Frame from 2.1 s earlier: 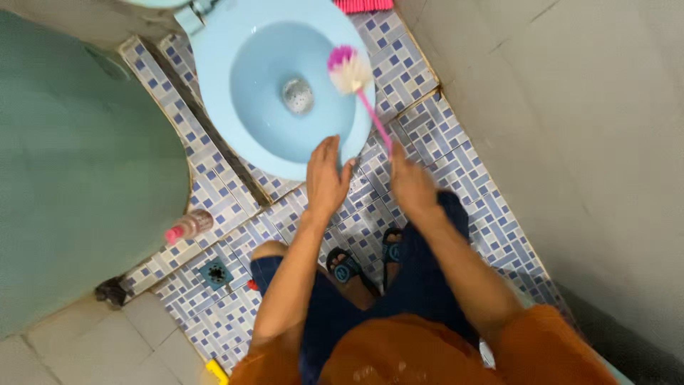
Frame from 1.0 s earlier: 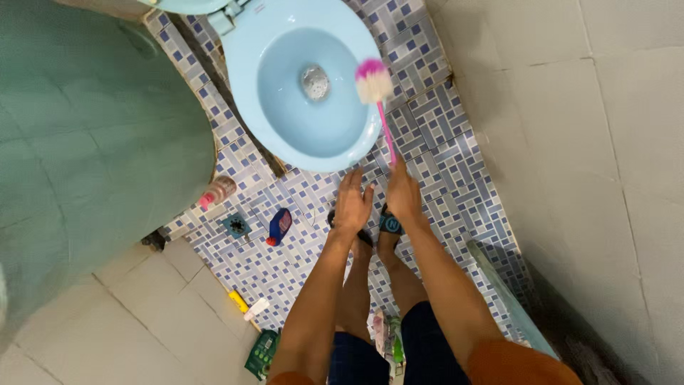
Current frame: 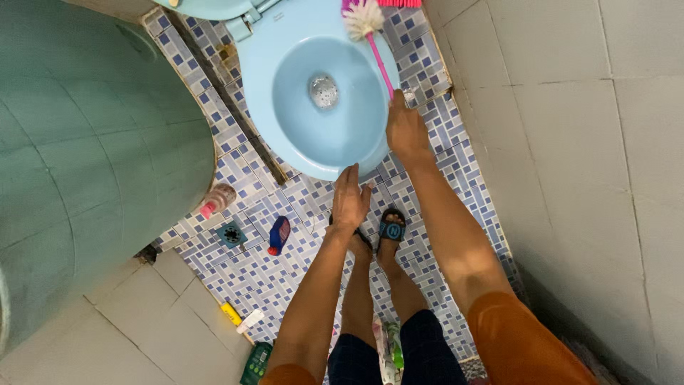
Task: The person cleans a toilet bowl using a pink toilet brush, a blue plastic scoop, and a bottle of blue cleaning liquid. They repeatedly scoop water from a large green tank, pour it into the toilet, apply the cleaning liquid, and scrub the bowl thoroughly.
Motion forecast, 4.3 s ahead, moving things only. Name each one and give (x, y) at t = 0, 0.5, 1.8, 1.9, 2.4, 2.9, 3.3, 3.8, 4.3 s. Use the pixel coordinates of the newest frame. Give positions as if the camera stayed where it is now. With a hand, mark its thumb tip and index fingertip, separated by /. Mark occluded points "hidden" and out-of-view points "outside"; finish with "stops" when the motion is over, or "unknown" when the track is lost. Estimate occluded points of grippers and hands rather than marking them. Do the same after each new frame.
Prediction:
pink toilet brush: (373, 45) (358, 40) (313, 53) (307, 62) (305, 78) (369, 86) (361, 104) (362, 101) (367, 119)
left hand: (368, 186)/(354, 165) (368, 185)/(353, 163) (363, 175)/(344, 156) (362, 175)/(344, 156) (358, 177)/(341, 157) (357, 178)/(337, 159) (357, 180)/(332, 158) stops
right hand: (395, 109)/(400, 100) (386, 99)/(392, 83) (360, 111)/(357, 88) (356, 114)/(354, 92) (353, 130)/(350, 108) (419, 119)/(411, 96) (387, 130)/(388, 125) (389, 126)/(391, 118) (395, 146)/(397, 140)

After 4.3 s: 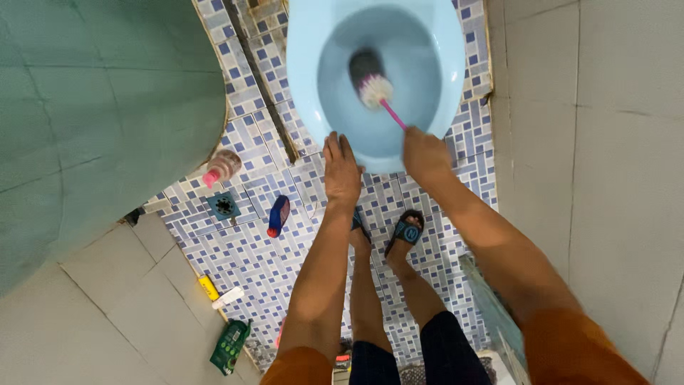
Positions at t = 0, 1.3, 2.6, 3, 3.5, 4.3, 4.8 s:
pink toilet brush: (386, 106) (374, 75) outside outside outside outside outside
left hand: (362, 168)/(339, 136) (360, 168)/(336, 137) (358, 166)/(334, 134) (356, 165)/(337, 136) (353, 163)/(331, 129) (326, 71)/(297, 49) (291, 25)/outside
right hand: (409, 141)/(412, 134) (401, 132)/(404, 122) (391, 59)/(397, 45) (337, 68)/(341, 50) (331, 19)/outside (326, 9)/outside outside

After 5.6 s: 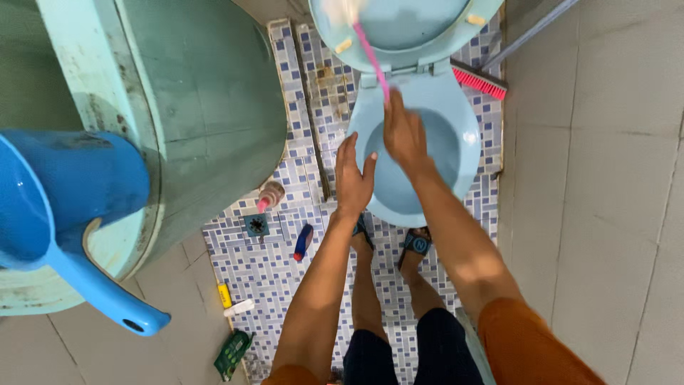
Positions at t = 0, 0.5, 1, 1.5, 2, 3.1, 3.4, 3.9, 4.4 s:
pink toilet brush: (362, 38) (369, 22) outside outside outside (497, 42) (477, 101) (407, 152) (421, 158)
left hand: (373, 154)/(354, 133) (372, 160)/(353, 140) (375, 165)/(356, 145) (387, 162)/(369, 142) (397, 157)/(381, 135) (396, 164)/(380, 142) (390, 170)/(375, 152) (386, 186)/(372, 170) (387, 189)/(373, 172)
right hand: (387, 100)/(393, 83) (398, 89)/(404, 73) (437, 51)/(447, 30) (433, 57)/(443, 32) (470, 45)/(479, 30) (495, 98)/(504, 83) (480, 157)/(486, 146) (413, 187)/(420, 174) (435, 191)/(439, 183)

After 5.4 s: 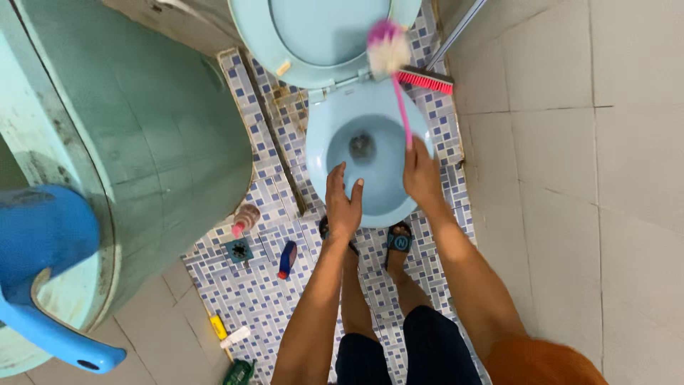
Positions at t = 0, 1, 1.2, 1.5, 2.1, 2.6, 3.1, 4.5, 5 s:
pink toilet brush: (398, 91) (425, 15) (413, 14) (414, 20) (414, 51) (404, 63) (396, 63) (388, 71) (411, 54)
left hand: (359, 181)/(342, 163) (356, 180)/(340, 162) (356, 180)/(340, 163) (357, 183)/(341, 165) (371, 170)/(355, 152) (384, 144)/(368, 125) (361, 167)/(344, 149) (333, 182)/(319, 143) (330, 184)/(321, 144)
right hand: (409, 142)/(410, 130) (432, 68)/(436, 52) (424, 70)/(428, 57) (425, 62)/(425, 56) (422, 104)/(422, 98) (410, 125)/(412, 120) (398, 127)/(399, 122) (384, 130)/(386, 124) (401, 103)/(402, 96)

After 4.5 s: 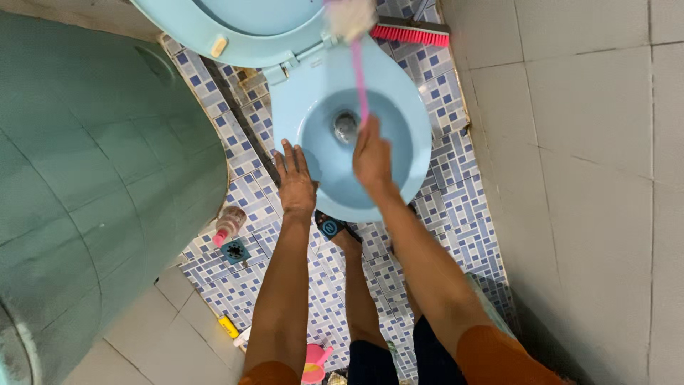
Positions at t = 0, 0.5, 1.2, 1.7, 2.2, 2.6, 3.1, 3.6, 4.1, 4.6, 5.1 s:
pink toilet brush: (357, 56) (380, 32) (360, 66) (391, 47) (285, 81) (284, 82) (305, 84) (286, 92) (249, 86) (251, 15) (213, 18)
left hand: (317, 184)/(296, 144) (315, 186)/(298, 144) (313, 183)/(296, 140) (296, 182)/(298, 141) (291, 177)/(296, 140) (292, 180)/(296, 142) (293, 181)/(297, 143) (295, 181)/(300, 144) (295, 182)/(301, 146) (296, 178)/(302, 146) (299, 175)/(292, 143)
right hand: (362, 125)/(364, 118) (375, 93)/(377, 83) (393, 118)/(396, 111) (411, 111)/(415, 106) (345, 125)/(350, 114) (344, 122)/(346, 110) (346, 124)/(346, 112) (331, 132)/(334, 117) (305, 126)/(306, 112) (276, 68)/(279, 54) (270, 79)/(277, 67)

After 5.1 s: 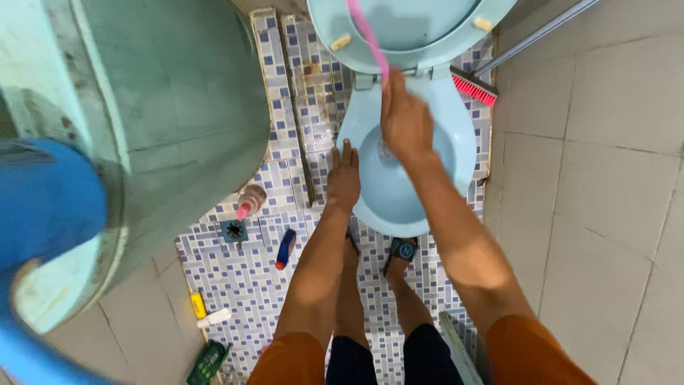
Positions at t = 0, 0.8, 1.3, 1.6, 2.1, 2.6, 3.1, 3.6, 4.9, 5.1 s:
pink toilet brush: (362, 25) outside outside outside outside outside outside outside outside outside
left hand: (351, 177)/(353, 146) (363, 159)/(341, 132) (354, 185)/(334, 158) (346, 190)/(328, 163) (364, 192)/(344, 167) (394, 151)/(374, 120) (414, 153)/(391, 121) (415, 178)/(392, 149) (433, 177)/(410, 150) (436, 174)/(412, 146)
right hand: (390, 88)/(394, 80) (431, 57)/(437, 51) (394, 85)/(400, 79) (436, 33)/(443, 30) (457, 30)/(465, 21) (465, 30)/(479, 18) (463, 30)/(476, 9) outside (555, 19)/(551, 23) (549, 53)/(546, 53)

